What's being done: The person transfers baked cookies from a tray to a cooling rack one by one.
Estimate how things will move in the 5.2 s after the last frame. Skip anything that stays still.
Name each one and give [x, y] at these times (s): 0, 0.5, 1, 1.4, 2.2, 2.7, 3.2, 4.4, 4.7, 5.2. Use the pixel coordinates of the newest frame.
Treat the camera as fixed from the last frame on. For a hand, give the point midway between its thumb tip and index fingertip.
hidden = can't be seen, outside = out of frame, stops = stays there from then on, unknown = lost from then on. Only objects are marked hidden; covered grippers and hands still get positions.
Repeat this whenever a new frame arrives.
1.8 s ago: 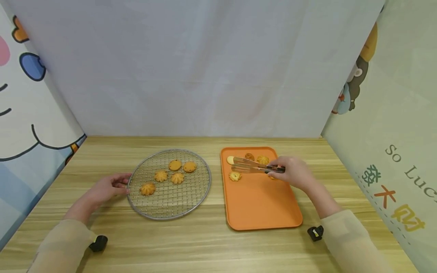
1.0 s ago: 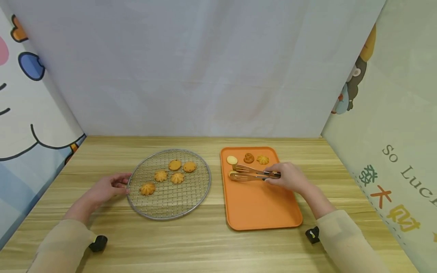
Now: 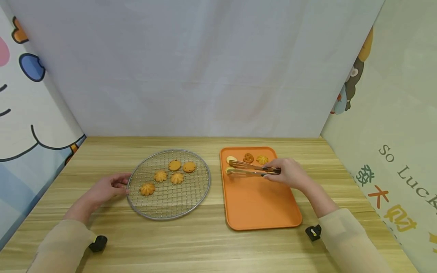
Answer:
metal tongs: [254, 169] [248, 163] [238, 158] [227, 155] [201, 160] [188, 172] [185, 181] [188, 183] [193, 178] [207, 166]
flower-shaped cookie with dark center: [231, 171] [224, 162] [213, 157] [200, 155] [176, 161] [161, 175] [162, 187] [163, 194] stops
right hand: [258, 170] [253, 164] [244, 159] [234, 156] [211, 161] [198, 172] [194, 179] [197, 180] [203, 176] [216, 166]

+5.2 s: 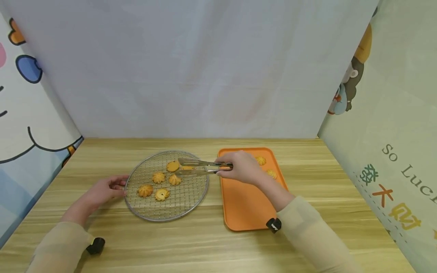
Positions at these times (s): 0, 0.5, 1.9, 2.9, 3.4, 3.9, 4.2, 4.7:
metal tongs: [205, 167] [222, 160] [249, 161] [248, 161] [248, 161] [249, 159] [248, 158] [245, 156]
pale smooth round cookie: [230, 161] [230, 161] [230, 161] [230, 161] [230, 161] [230, 159] [228, 158] [222, 156]
right hand: [214, 167] [229, 161] [252, 163] [252, 163] [252, 164] [253, 162] stops

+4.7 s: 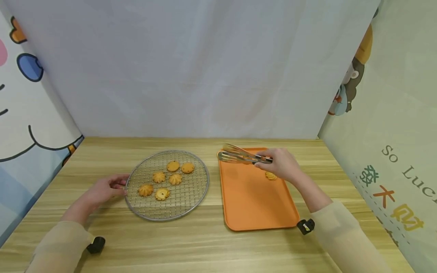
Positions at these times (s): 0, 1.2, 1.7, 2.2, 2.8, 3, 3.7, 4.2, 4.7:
metal tongs: [245, 156] [220, 166] [208, 175] [200, 179] [199, 185] [199, 185] [201, 182] [208, 172] [218, 163]
pale smooth round cookie: [223, 155] [195, 167] [184, 176] [178, 183] [179, 190] stops
right hand: [250, 159] [228, 169] [216, 174] [209, 178] [208, 183] [208, 183] [210, 180] [217, 173] [227, 164]

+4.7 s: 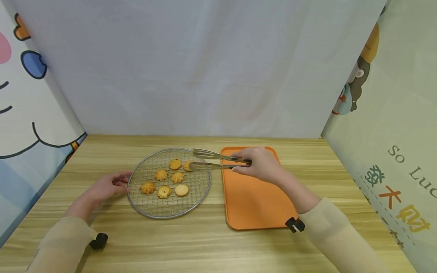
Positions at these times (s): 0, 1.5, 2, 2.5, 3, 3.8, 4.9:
metal tongs: [221, 162] [265, 149] [268, 154] [267, 159] stops
right hand: [229, 163] [267, 153] [270, 158] [270, 162] [270, 162] stops

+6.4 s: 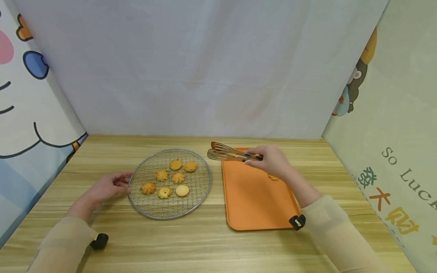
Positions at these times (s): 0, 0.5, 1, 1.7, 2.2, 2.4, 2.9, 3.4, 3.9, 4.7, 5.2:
metal tongs: [236, 154] [222, 163] [217, 171] [215, 174] [216, 175] [216, 175] [220, 171] [229, 164] [241, 160] [257, 157] [271, 157]
brown chocolate chip cookie: [215, 149] [201, 159] [198, 170] [198, 174] [198, 177] stops
right hand: [241, 157] [229, 165] [224, 171] [222, 173] [222, 174] [222, 174] [227, 172] [235, 166] [247, 162] [261, 161] [275, 160]

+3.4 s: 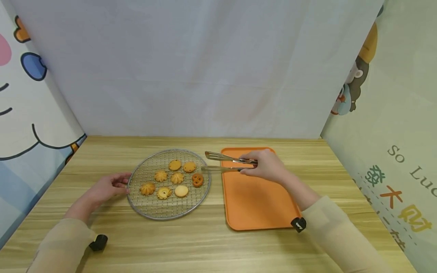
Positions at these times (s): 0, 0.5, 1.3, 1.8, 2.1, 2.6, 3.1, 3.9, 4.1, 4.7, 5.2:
metal tongs: [229, 163] [242, 159] [258, 156] [273, 155] [280, 158] [282, 162] [281, 163] [281, 163] [281, 162] [275, 160] [267, 158]
golden ridged cookie: [262, 162] [262, 162] [262, 162] [262, 162] [262, 162] [262, 162] [262, 162] [263, 160] [262, 159] [255, 156] [245, 154]
right hand: [236, 165] [247, 161] [263, 159] [277, 159] [284, 161] [285, 165] [285, 166] [284, 166] [284, 166] [278, 164] [270, 161]

